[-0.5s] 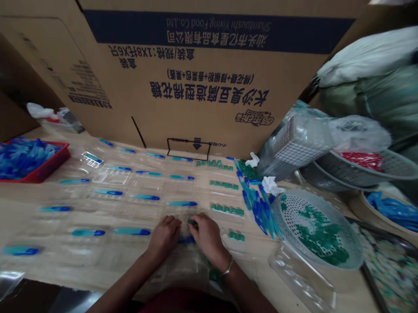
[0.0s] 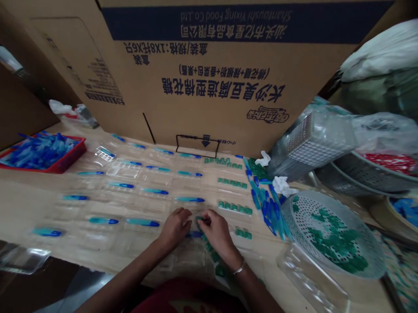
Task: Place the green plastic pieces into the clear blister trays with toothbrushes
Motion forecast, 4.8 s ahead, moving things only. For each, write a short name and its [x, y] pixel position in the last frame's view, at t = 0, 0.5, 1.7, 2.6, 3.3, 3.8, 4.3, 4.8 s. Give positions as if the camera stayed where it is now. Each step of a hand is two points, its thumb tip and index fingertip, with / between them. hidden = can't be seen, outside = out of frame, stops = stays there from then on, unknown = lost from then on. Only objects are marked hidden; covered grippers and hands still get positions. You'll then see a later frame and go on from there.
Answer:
clear blister tray: [196, 246] [194, 255] [194, 255] [193, 249] [197, 223] [224, 182] stops
clear blister tray: [312, 280] [312, 280] [312, 280] [312, 280] [312, 280] [314, 277] [308, 272] [316, 274]
small green plastic piece: [199, 219] [194, 219] [194, 244] [192, 225] [192, 210] [207, 171] [204, 170] [204, 170]
left hand: [186, 221]/[192, 218] [186, 221]/[193, 220] [197, 251]/[190, 248] [184, 223]/[189, 223] [191, 205]/[189, 204] [210, 177]/[209, 170] [234, 255]/[240, 223] [262, 287]/[268, 246]
right hand: [200, 221]/[198, 219] [196, 224]/[193, 217] [200, 248]/[197, 250] [198, 225]/[193, 226] [205, 225]/[200, 215] [326, 275]/[321, 271] [304, 281]/[306, 292] [311, 286]/[308, 289]

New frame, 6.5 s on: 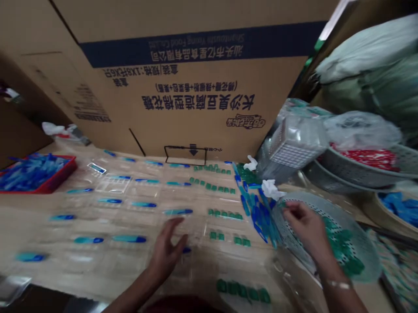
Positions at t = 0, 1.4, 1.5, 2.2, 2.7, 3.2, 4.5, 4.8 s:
clear blister tray: [188, 243] [171, 247] [171, 247] [171, 247] [171, 247] [180, 245] [183, 228] [180, 239]
small green plastic piece: [285, 209] [183, 258] [182, 259] [179, 260] [180, 259] [187, 235] [186, 230] [186, 230]
small green plastic piece: hidden hidden hidden hidden hidden hidden [300, 214] [224, 236]
left hand: [187, 234]/[184, 221] [182, 265]/[186, 263] [181, 262]/[186, 260] [182, 263]/[184, 261] [184, 260]/[180, 256] [173, 234]/[176, 237] [190, 234]/[190, 231] [227, 245]/[224, 236]
right hand: [277, 210]/[277, 208] [191, 267]/[186, 269] [191, 267]/[185, 268] [188, 268]/[183, 270] [186, 264]/[184, 262] [189, 238]/[185, 239] [303, 218]/[302, 219] [228, 242]/[230, 240]

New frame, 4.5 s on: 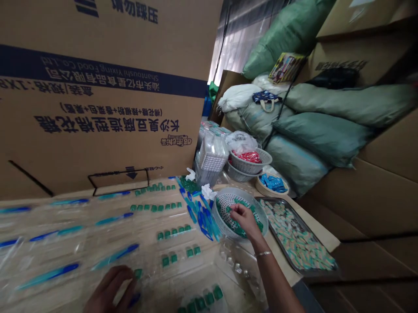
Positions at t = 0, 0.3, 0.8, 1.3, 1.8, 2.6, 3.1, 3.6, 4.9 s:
clear blister tray: [127, 278] [124, 297] [124, 297] [124, 297] [124, 297] [124, 297] [117, 300] [114, 292] [124, 293]
small green plastic piece: [229, 209] [172, 262] outside outside outside outside [124, 283] stops
left hand: [135, 282]/[136, 277] [176, 269]/[174, 261] outside outside outside outside outside/[113, 299] [113, 292]/[121, 277] [133, 298]/[133, 293]
right hand: [230, 211]/[230, 212] [177, 265]/[180, 262] outside outside outside outside [129, 282]/[125, 289] [204, 236]/[200, 236] [139, 299]/[131, 280]

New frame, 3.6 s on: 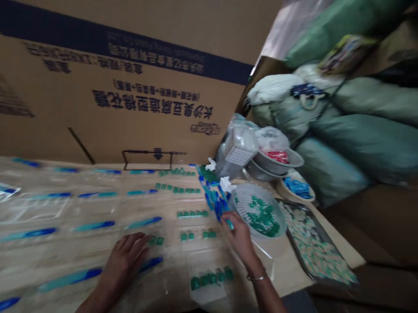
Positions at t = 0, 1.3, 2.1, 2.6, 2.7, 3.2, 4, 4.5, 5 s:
clear blister tray: [144, 249] [151, 252] [151, 252] [151, 252] [151, 252] [151, 252] [150, 249] [150, 245] [158, 248]
small green plastic piece: hidden [166, 253] [153, 270] [149, 277] [150, 274] [140, 274] [157, 241] stops
left hand: [144, 249]/[150, 239] [165, 256]/[164, 253] [150, 280]/[153, 274] [148, 284]/[150, 276] [147, 285]/[150, 276] [144, 272]/[141, 272] [136, 247]/[142, 242] [145, 247]/[146, 244] [182, 247]/[181, 247]
right hand: [224, 222]/[220, 221] [168, 259]/[161, 243] [156, 275]/[157, 273] [157, 285]/[152, 286] [155, 284]/[153, 285] [144, 279]/[150, 275] [168, 234]/[159, 231] [237, 194]/[236, 193] [185, 251]/[188, 248]

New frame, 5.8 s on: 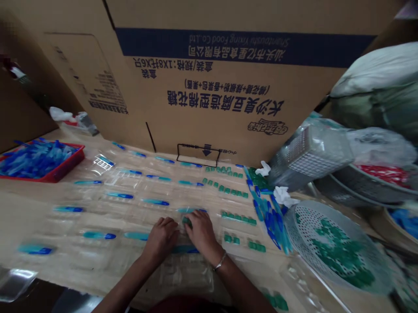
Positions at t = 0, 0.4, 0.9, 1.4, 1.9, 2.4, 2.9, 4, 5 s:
clear blister tray: [185, 231] [196, 233] [193, 232] [205, 230] [201, 233] stops
small green plastic piece: [204, 229] [204, 229] [204, 229] [204, 229] [204, 229] [204, 229] [204, 229] [204, 229] [196, 224]
small green plastic piece: [187, 222] [209, 231] stops
small green plastic piece: hidden hidden hidden hidden [331, 241] [246, 271] [241, 281] [242, 283] [218, 237]
left hand: [177, 228]/[181, 231] [182, 220]/[186, 218] [176, 220]/[182, 211] [211, 228]/[211, 225] [234, 243]/[235, 240] [243, 279]/[231, 264] [238, 287]/[225, 269] [239, 292]/[231, 272] [192, 233]/[194, 232]
right hand: [187, 224]/[184, 221] [248, 237]/[242, 237] [245, 250]/[238, 248] [327, 233]/[317, 228] [326, 239]/[322, 240] [244, 271]/[243, 274] [236, 278]/[237, 274] [296, 259]/[288, 253] [216, 239]/[213, 236]

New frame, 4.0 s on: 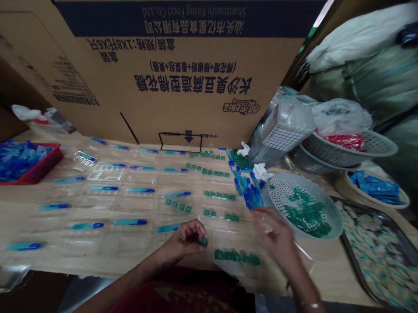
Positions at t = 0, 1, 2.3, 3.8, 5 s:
clear blister tray: [179, 213] [181, 214] [187, 157] stops
clear blister tray: [286, 250] [286, 250] [282, 245] [279, 240] [237, 218]
small green plastic piece: [168, 202] [168, 202] [183, 153] [188, 150] [188, 150]
small green plastic piece: [175, 204] [175, 205] [186, 153] [190, 151] [190, 151]
small green plastic piece: [182, 207] [182, 208] [191, 153] stops
small green plastic piece: [188, 210] [189, 210] [195, 153] stops
small green plastic piece: [203, 241] [195, 213] [199, 152] stops
left hand: [208, 250]/[203, 237] [174, 214]/[176, 212] [180, 154]/[177, 151] [266, 227]/[258, 215] [239, 215]/[230, 199]
right hand: [258, 219]/[253, 216] [197, 215]/[194, 213] [285, 257]/[289, 263] [287, 253]/[281, 255] [300, 199]/[291, 192]

